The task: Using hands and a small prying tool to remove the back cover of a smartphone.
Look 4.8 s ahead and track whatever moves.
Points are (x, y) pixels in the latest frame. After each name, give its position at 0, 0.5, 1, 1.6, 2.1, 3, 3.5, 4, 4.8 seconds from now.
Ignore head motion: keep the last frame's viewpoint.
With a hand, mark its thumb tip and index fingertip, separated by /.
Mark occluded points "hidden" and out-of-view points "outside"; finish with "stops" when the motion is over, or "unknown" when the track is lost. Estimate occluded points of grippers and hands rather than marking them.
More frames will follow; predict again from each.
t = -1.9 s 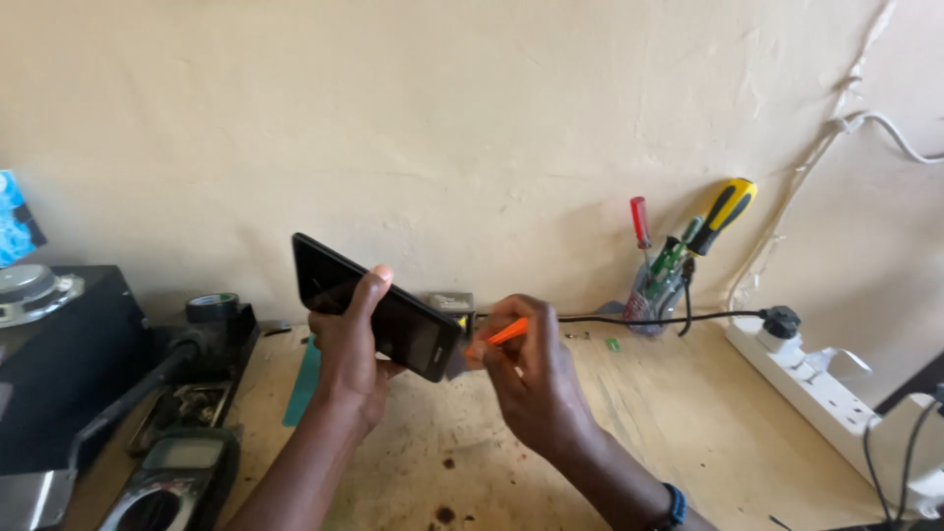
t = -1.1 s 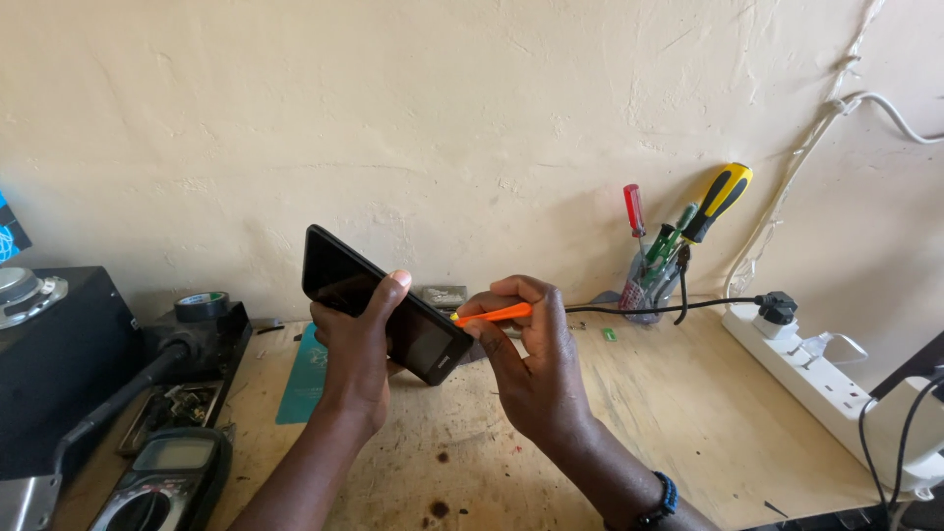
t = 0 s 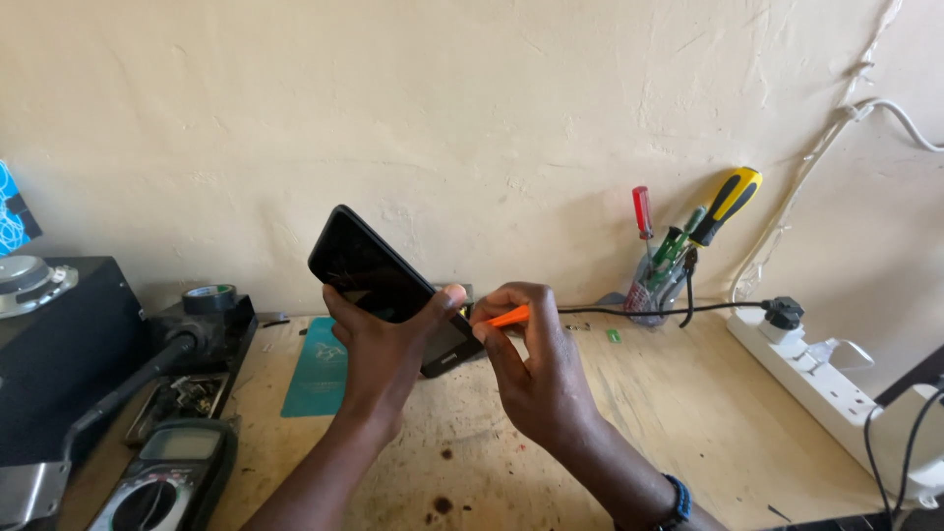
black smartphone: (394, 292) (386, 296) (381, 298) (385, 309) (387, 319) (389, 323) (393, 323) (404, 322) (406, 322)
orange plastic prying tool: (503, 320) (511, 321) (513, 324) (518, 327) (535, 306) (531, 313) (532, 321) stops
left hand: (462, 290)/(340, 286) (443, 285)/(316, 301) (427, 280)/(312, 302) (426, 286)/(363, 292) (431, 284)/(336, 346) (430, 290)/(343, 332) (434, 291)/(352, 321) (424, 288)/(438, 290) (431, 293)/(445, 319)
right hand: (484, 326)/(491, 304) (488, 327)/(502, 310) (486, 329)/(501, 321) (488, 330)/(512, 329) (504, 308)/(536, 302) (501, 311)/(531, 309) (505, 319)/(533, 316) (504, 323)/(529, 317) (500, 328)/(537, 330)

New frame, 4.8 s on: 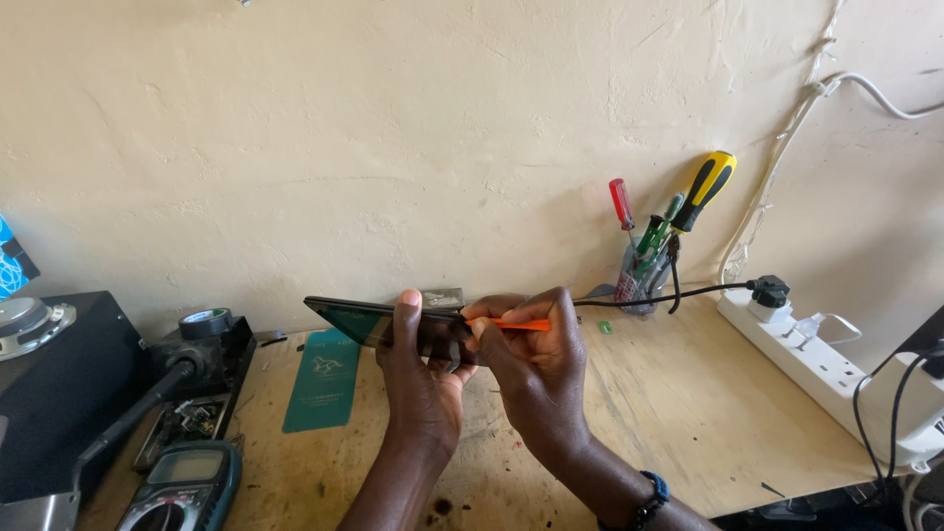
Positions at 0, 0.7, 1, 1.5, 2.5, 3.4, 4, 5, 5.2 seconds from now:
black smartphone: (391, 329) (389, 327) (390, 324) (397, 315) (396, 318) (407, 317) (405, 316) (394, 321) (379, 319)
orange plastic prying tool: (510, 324) (509, 325) (510, 325) (505, 321) (502, 333) (526, 304) (536, 303) (516, 317) (493, 335)
left hand: (413, 299)/(429, 323) (400, 299)/(418, 294) (399, 298)/(423, 295) (389, 293)/(419, 306) (391, 299)/(411, 299) (348, 298)/(434, 298) (339, 299)/(427, 293) (350, 300)/(416, 306) (345, 302)/(405, 306)
right hand: (480, 327)/(515, 326) (478, 327)/(505, 323) (478, 326)/(505, 325) (477, 326)/(502, 320) (474, 333)/(497, 332) (512, 306)/(537, 311) (525, 302)/(544, 289) (488, 323)/(520, 314) (467, 345)/(493, 335)

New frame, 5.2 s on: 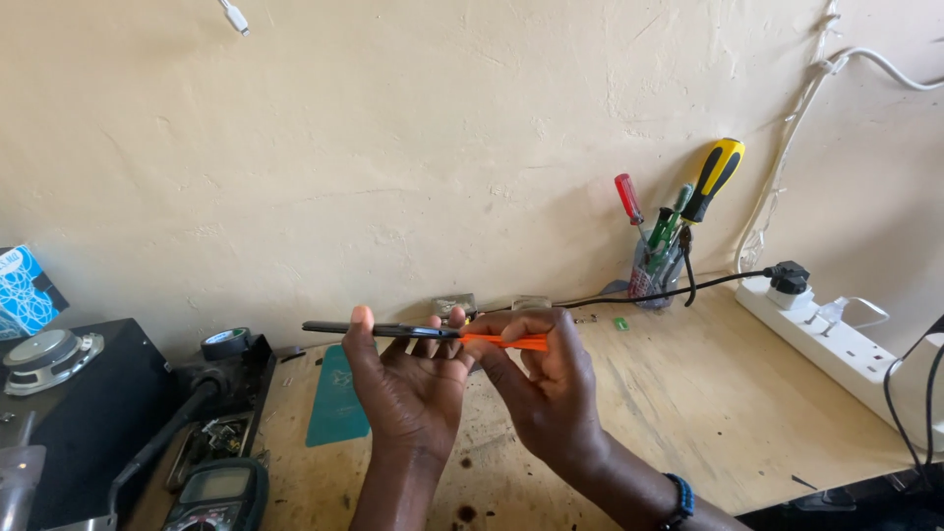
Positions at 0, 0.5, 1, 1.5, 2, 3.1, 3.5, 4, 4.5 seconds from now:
black smartphone: (392, 330) (390, 328) (387, 335) (388, 335) (387, 308) (412, 303) (414, 308) (395, 310) (381, 321)
orange plastic prying tool: (504, 341) (493, 342) (499, 341) (503, 343) (502, 339) (501, 368) (498, 356) (493, 338) (488, 318)
left hand: (358, 316)/(417, 316) (372, 310)/(406, 314) (387, 310)/(421, 306) (396, 309)/(415, 310) (424, 301)/(381, 298) (455, 325)/(425, 303) (456, 328)/(431, 301) (423, 328)/(423, 330) (356, 306)/(381, 324)
right hand: (480, 352)/(505, 340) (473, 349)/(480, 337) (480, 342)/(485, 336) (475, 345)/(486, 344) (480, 339)/(461, 326) (493, 359)/(460, 317) (490, 360)/(461, 322) (465, 358)/(455, 315) (475, 324)/(477, 325)

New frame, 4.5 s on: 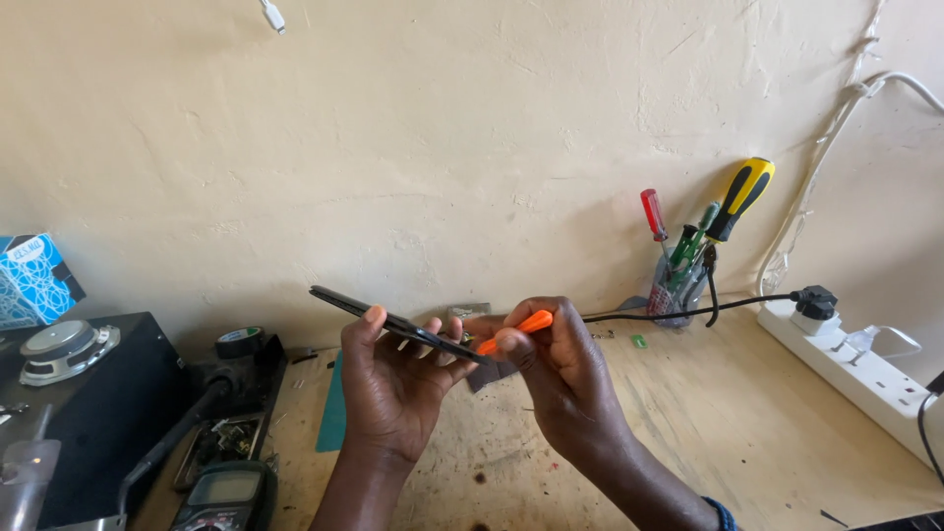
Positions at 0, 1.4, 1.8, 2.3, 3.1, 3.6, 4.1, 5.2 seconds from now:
black smartphone: (401, 327) (386, 325) (384, 326) (379, 324) (382, 330) (378, 332) (377, 333) (385, 329)
orange plastic prying tool: (516, 330) (468, 332) (469, 335) (464, 342) hidden hidden (491, 343) (478, 343)
left hand: (377, 310)/(401, 330) (367, 310)/(403, 345) (369, 310)/(401, 355) (373, 311)/(404, 341) (395, 314)/(413, 312) (400, 320)/(403, 298) (406, 322)/(413, 330) (364, 320)/(408, 354)
right hand: (503, 337)/(505, 337) (446, 335)/(462, 331) (448, 340)/(461, 334) (450, 345)/(460, 335) (459, 347)/(456, 338) (469, 338)/(464, 340) (470, 337)/(465, 335) (465, 344)/(459, 342)

